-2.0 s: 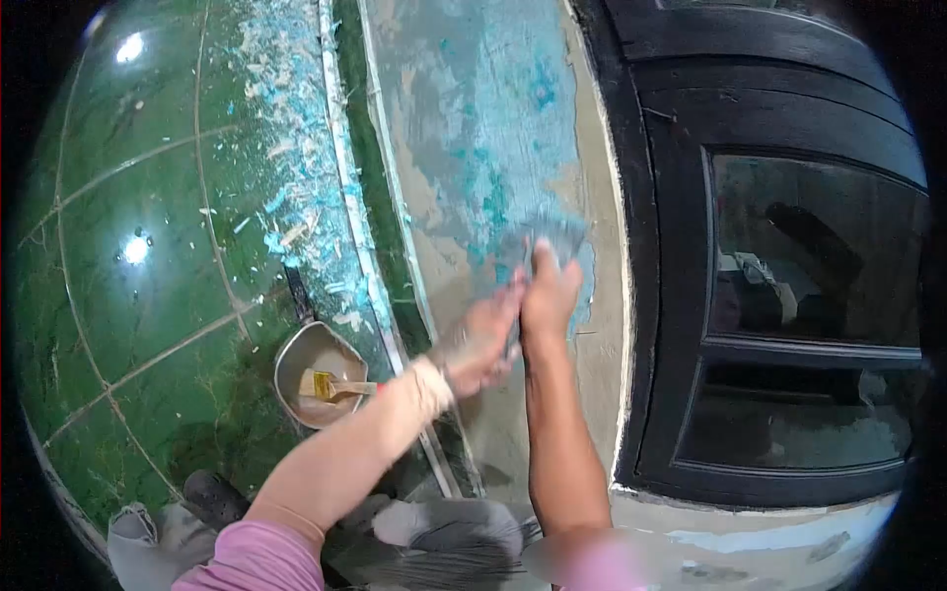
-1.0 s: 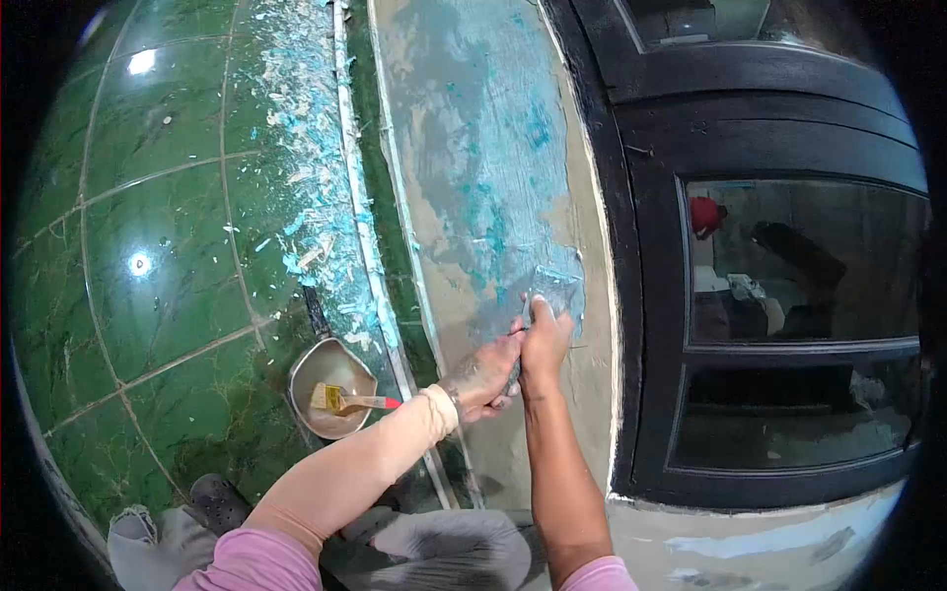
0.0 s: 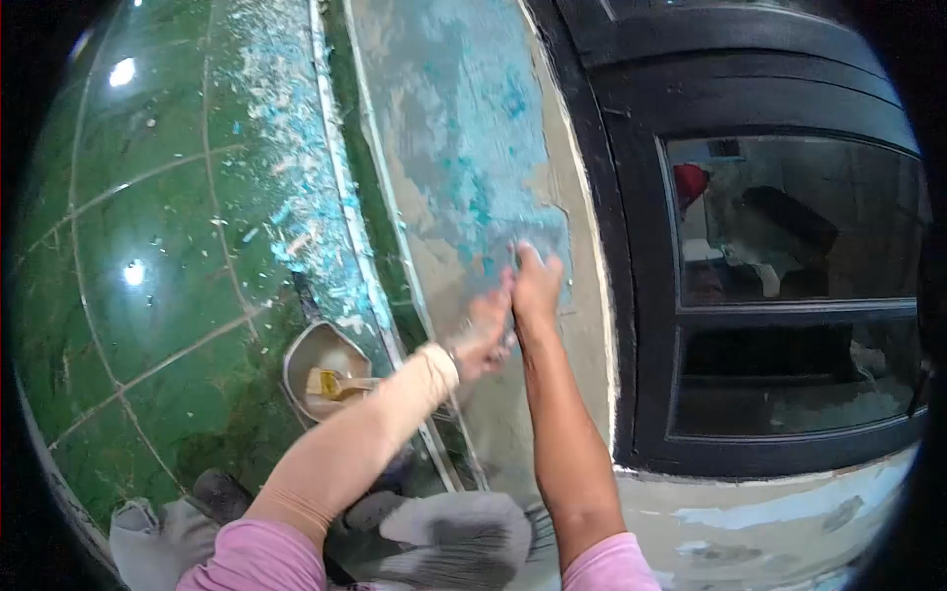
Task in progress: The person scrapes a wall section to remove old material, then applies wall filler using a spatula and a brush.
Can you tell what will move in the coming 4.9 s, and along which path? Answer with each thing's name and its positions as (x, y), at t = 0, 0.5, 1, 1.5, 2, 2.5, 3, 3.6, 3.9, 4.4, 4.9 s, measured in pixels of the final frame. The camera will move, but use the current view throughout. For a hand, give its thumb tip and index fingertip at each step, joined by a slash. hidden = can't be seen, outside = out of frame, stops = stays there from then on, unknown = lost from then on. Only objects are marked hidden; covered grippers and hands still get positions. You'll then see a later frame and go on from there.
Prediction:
metal putty scraper: (533, 248) (521, 218) (528, 221) (530, 238) (524, 227) (515, 195) (522, 204) (526, 216) (536, 254) (515, 244) (516, 279)
left hand: (511, 278)/(520, 296) (498, 248)/(510, 282) (505, 251)/(518, 282) (508, 244)/(514, 284) (498, 253)/(502, 260) (488, 235)/(504, 268) (499, 237)/(512, 259) (501, 241)/(512, 284) (519, 283)/(532, 322) (502, 266)/(510, 298) (523, 321)/(510, 276)
right hand: (524, 246)/(512, 252) (514, 216)/(503, 225) (515, 217)/(504, 223) (519, 212)/(509, 225) (515, 219)/(512, 219) (507, 208)/(499, 207) (509, 204)/(500, 212) (511, 214)/(501, 222) (525, 247)/(518, 259) (589, 310)/(595, 291) (598, 361)/(611, 333)

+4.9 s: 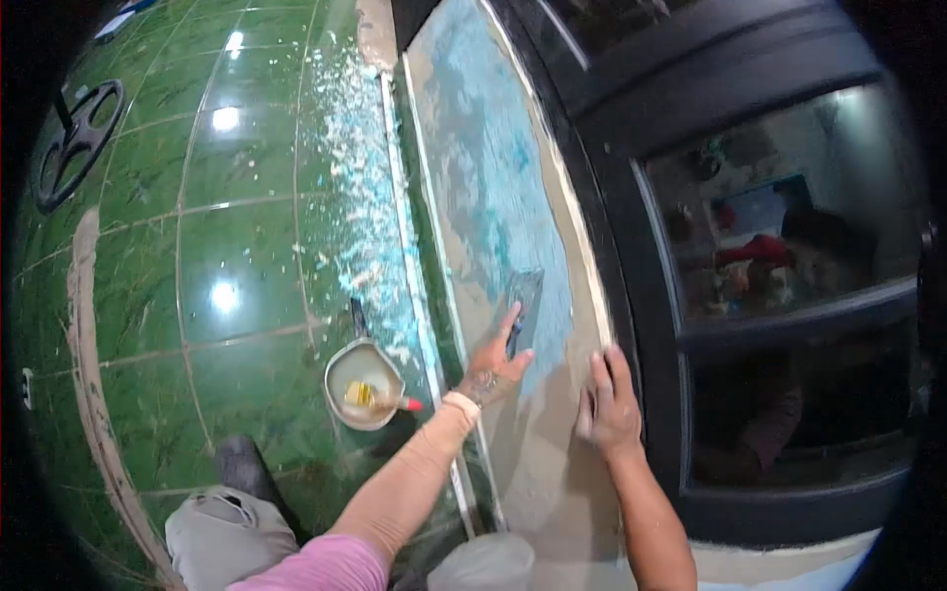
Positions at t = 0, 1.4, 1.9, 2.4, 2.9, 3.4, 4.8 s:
metal putty scraper: (519, 307) (550, 389) (555, 427) (533, 399) (514, 384) (553, 377) (528, 371)
left hand: (526, 348)/(513, 303) (545, 436)/(555, 390) (546, 474)/(558, 426) (526, 443)/(538, 401) (472, 408)/(514, 388) (535, 417)/(558, 382) (517, 416)/(533, 376)
right hand: (594, 390)/(599, 354) (577, 482)/(588, 454) stops

